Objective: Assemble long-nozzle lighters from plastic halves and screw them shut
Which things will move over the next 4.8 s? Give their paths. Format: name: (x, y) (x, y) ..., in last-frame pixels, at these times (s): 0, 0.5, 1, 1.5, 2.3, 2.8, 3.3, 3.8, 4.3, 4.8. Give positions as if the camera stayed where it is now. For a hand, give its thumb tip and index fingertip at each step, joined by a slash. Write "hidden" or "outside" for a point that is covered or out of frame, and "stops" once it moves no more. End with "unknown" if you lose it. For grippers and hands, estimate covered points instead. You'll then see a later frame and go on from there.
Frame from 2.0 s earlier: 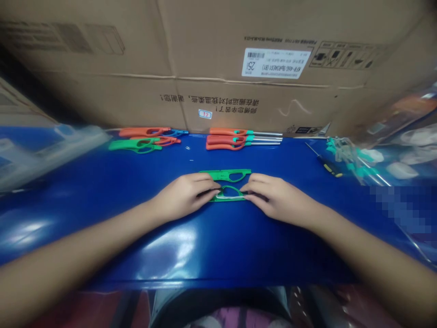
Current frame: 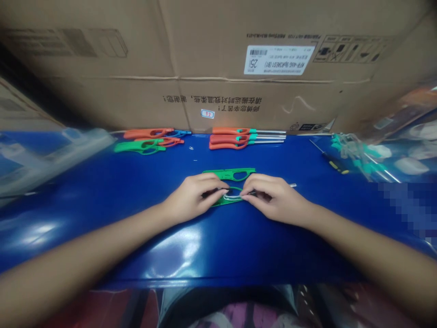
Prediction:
left hand: (226, 192)/(231, 190) (224, 194)/(230, 192) (222, 195)/(228, 194) (222, 193)/(228, 192) (221, 206)/(231, 196) (225, 204)/(229, 196) (225, 203)/(230, 194) (225, 199)/(234, 192) (225, 200)/(236, 193) (226, 200)/(234, 200)
right hand: (245, 197)/(243, 200) (251, 210)/(246, 210) (246, 204)/(241, 198) (245, 205)/(232, 192) (246, 204)/(237, 196) (246, 204)/(237, 195) (246, 203)/(233, 192) (246, 204)/(239, 195) (247, 204)/(241, 197) (248, 203)/(242, 199)

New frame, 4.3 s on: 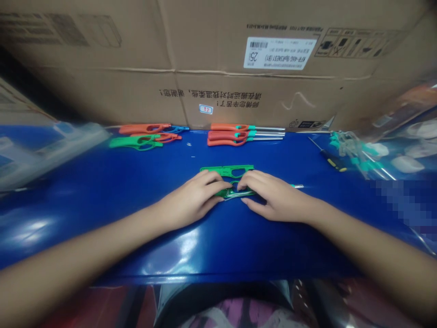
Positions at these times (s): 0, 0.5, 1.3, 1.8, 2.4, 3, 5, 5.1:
small teal plastic trigger: hidden hidden hidden hidden hidden hidden (331, 137) (316, 136)
left hand: (223, 197)/(233, 190) (223, 197)/(232, 198) (223, 198)/(230, 199) (222, 197)/(229, 197) (223, 197)/(231, 197) (221, 197)/(234, 194) (219, 200)/(230, 195) (220, 199)/(230, 196)
right hand: (245, 201)/(238, 195) (246, 200)/(240, 196) (247, 197)/(244, 198) (249, 198)/(244, 198) (250, 195)/(245, 198) (277, 156)/(276, 155) (329, 141)/(325, 138) (316, 140)/(310, 133)

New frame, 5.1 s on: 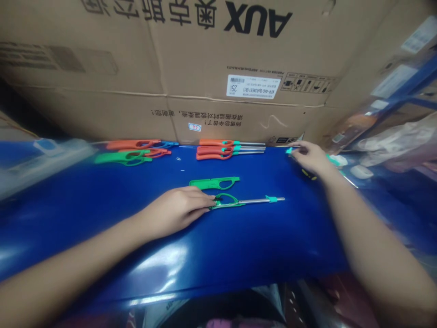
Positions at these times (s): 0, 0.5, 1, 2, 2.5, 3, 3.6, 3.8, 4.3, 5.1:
green lighter half with metal nozzle: (221, 202) (222, 202) (222, 201) (218, 202) (215, 205) (214, 207) (212, 208) (211, 209) (212, 208) (217, 208)
small teal plastic trigger: (290, 150) (259, 172) (260, 172) (240, 184) (223, 201) (221, 204) (221, 205) (221, 205) (221, 205) (224, 207)
left hand: (208, 211)/(219, 207) (209, 210)/(219, 206) (209, 211)/(220, 207) (208, 209)/(220, 201) (208, 211)/(219, 201) (210, 214)/(219, 203) (209, 215)/(219, 204) (209, 214)/(219, 204) (209, 214)/(218, 204) (211, 218)/(231, 212)
right hand: (291, 154)/(286, 148) (258, 164)/(250, 165) (255, 174)/(255, 174) (247, 187)/(246, 190) (232, 202)/(230, 206) (232, 206)/(229, 212) (232, 208)/(228, 210) (232, 207)/(228, 209) (234, 208)/(229, 210) (230, 209)/(231, 212)

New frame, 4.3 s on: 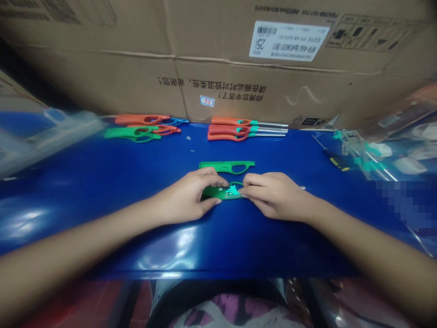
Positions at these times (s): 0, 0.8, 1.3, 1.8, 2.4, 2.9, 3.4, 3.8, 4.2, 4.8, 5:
green lighter half with metal nozzle: (223, 193) (228, 193) (229, 192) (229, 192) (238, 190) (236, 191) (236, 191) (219, 187) (232, 191) (228, 190) (229, 189)
clear lighter gas tank: hidden hidden hidden hidden hidden hidden (334, 127) (237, 183) (226, 182) (219, 183) (219, 187)
left hand: (219, 198)/(229, 189) (222, 203)/(244, 199) (222, 199)/(239, 199) (223, 198)/(239, 200) (223, 198)/(240, 194) (219, 199)/(235, 193) (218, 200)/(231, 196) (235, 195)/(237, 180) (229, 181)/(233, 182) (228, 178)/(230, 174) (228, 182)/(231, 178)
right hand: (247, 195)/(240, 196) (242, 195)/(243, 199) (246, 192)/(245, 196) (246, 192)/(246, 196) (317, 138)/(317, 133) (337, 148)/(336, 147) (325, 134)/(329, 126) (234, 197)/(240, 196) (239, 199)/(232, 193) (240, 195)/(239, 196) (242, 191)/(243, 193)

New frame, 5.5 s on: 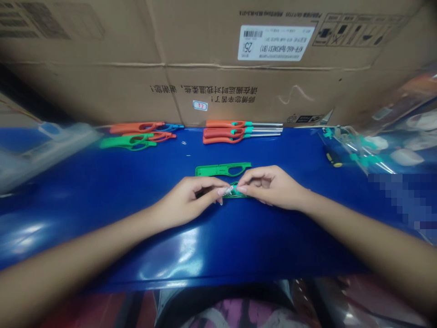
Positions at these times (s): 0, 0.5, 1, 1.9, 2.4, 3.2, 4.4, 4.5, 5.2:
left hand: (227, 191)/(232, 192) (229, 195)/(234, 200) (229, 194)/(233, 197) (228, 193)/(234, 197) (227, 193)/(233, 196) (228, 194)/(234, 197) (231, 192)/(230, 205) (231, 192)/(232, 198) (232, 196)/(234, 200)

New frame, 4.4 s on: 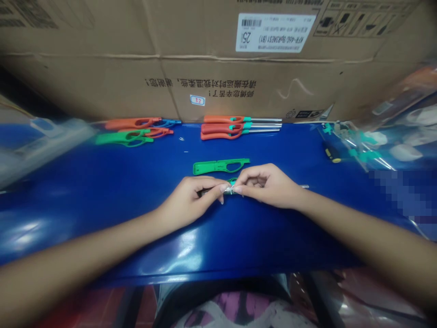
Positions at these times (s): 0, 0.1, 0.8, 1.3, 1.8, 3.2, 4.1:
clear lighter gas tank: (220, 190) (221, 190) (222, 191) (220, 189) (220, 190) (213, 192) (210, 193)
left hand: (229, 189)/(228, 201) (229, 188)/(230, 195) (230, 192)/(232, 196) (228, 188)/(231, 191) (229, 191)/(225, 203) (216, 191)/(219, 190) (213, 194)/(219, 191)
right hand: (231, 193)/(236, 194) (232, 191)/(237, 191) (235, 188)/(238, 188) (236, 184)/(238, 185) (235, 189)/(237, 189) (238, 175)/(235, 179) (238, 201)/(222, 184)

